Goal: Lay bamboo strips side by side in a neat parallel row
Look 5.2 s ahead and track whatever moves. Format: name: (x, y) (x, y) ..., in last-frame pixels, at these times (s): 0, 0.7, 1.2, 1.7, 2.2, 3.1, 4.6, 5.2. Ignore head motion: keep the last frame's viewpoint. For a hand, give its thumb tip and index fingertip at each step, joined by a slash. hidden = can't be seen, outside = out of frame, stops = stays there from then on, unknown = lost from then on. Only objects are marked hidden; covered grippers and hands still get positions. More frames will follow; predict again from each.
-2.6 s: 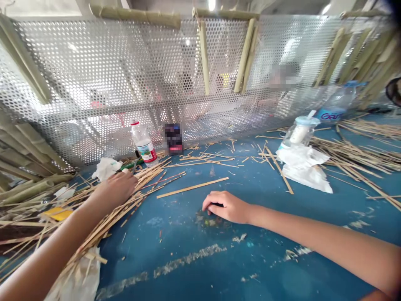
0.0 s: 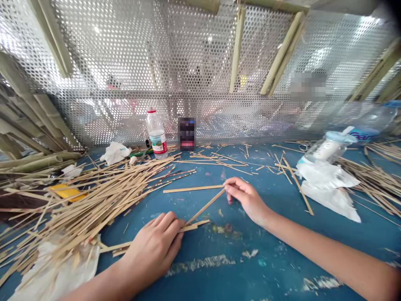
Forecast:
wide bamboo strip with dark tip: (206, 207) (199, 189) (218, 178) (205, 182) (206, 184) (199, 195) stops
long thin bamboo strip: (194, 189) (194, 189) (194, 189) (211, 204) (205, 199) (202, 201) stops
wide plain bamboo strip: (182, 230) (192, 230) (179, 234) stops
left hand: (180, 233)/(185, 230) (186, 242)/(191, 238) (169, 196)/(169, 189) (170, 208)/(174, 209) (171, 208)/(174, 202) (173, 209)/(177, 197) (171, 205)/(167, 203) (164, 204)/(167, 204)
right hand: (225, 187)/(224, 189) (236, 188)/(235, 187) (246, 173)/(243, 174) (236, 180)/(231, 179) (236, 183)/(230, 182) (229, 191)/(222, 191) (236, 197)/(236, 199) (234, 199)/(232, 199)

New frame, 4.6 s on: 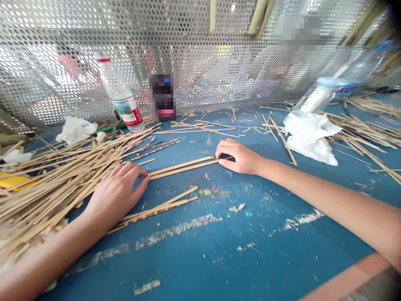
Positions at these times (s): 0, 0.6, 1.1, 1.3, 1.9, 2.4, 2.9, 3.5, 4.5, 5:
long thin bamboo strip: (185, 169) (182, 170) (184, 166) (189, 164) (189, 164) (189, 164) (189, 164) (189, 164) (199, 171) (185, 167)
red-mottled bamboo strip: hidden hidden hidden hidden (173, 190) (178, 181) (190, 168) (183, 165) (194, 163) (189, 187)
left hand: (149, 178)/(146, 178) (141, 178)/(146, 179) (136, 177)/(142, 180) (137, 197)/(136, 203) (148, 199)/(147, 212) (154, 189)/(161, 190) (154, 186)/(159, 182) (145, 168)/(148, 170) (152, 198)/(156, 195) (151, 187)/(146, 184)
right hand: (220, 161)/(221, 162) (219, 162)/(217, 164) (217, 163)/(216, 162) (218, 157)/(216, 158) (200, 188)/(189, 182) (203, 175)/(200, 176) (226, 152)/(224, 153) (222, 151)/(219, 152) (231, 150)/(230, 151) (226, 158)/(222, 160)

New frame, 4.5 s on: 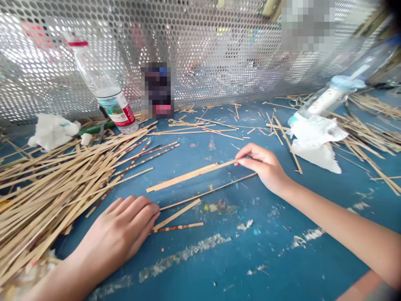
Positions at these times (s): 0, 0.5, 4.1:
long thin bamboo strip: (208, 191) (190, 183) (187, 185)
red-mottled bamboo strip: (197, 173) (192, 199) (196, 198)
left hand: (154, 220)/(157, 214) (152, 207)/(145, 199) (158, 241)/(166, 232)
right hand: (239, 160)/(238, 161) (233, 168)/(228, 170) (233, 175)/(236, 187)

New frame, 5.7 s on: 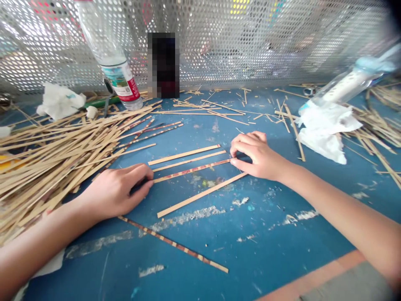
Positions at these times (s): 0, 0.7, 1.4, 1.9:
wide plain bamboo strip: (203, 194) (200, 195) (195, 188) (192, 186)
left hand: (151, 182)/(150, 182) (146, 172)/(144, 172) (143, 168)/(144, 169) (143, 166)/(146, 163)
right hand: (233, 159)/(235, 159) (223, 182)/(227, 186) (219, 179)/(222, 180) (217, 179)/(221, 179)

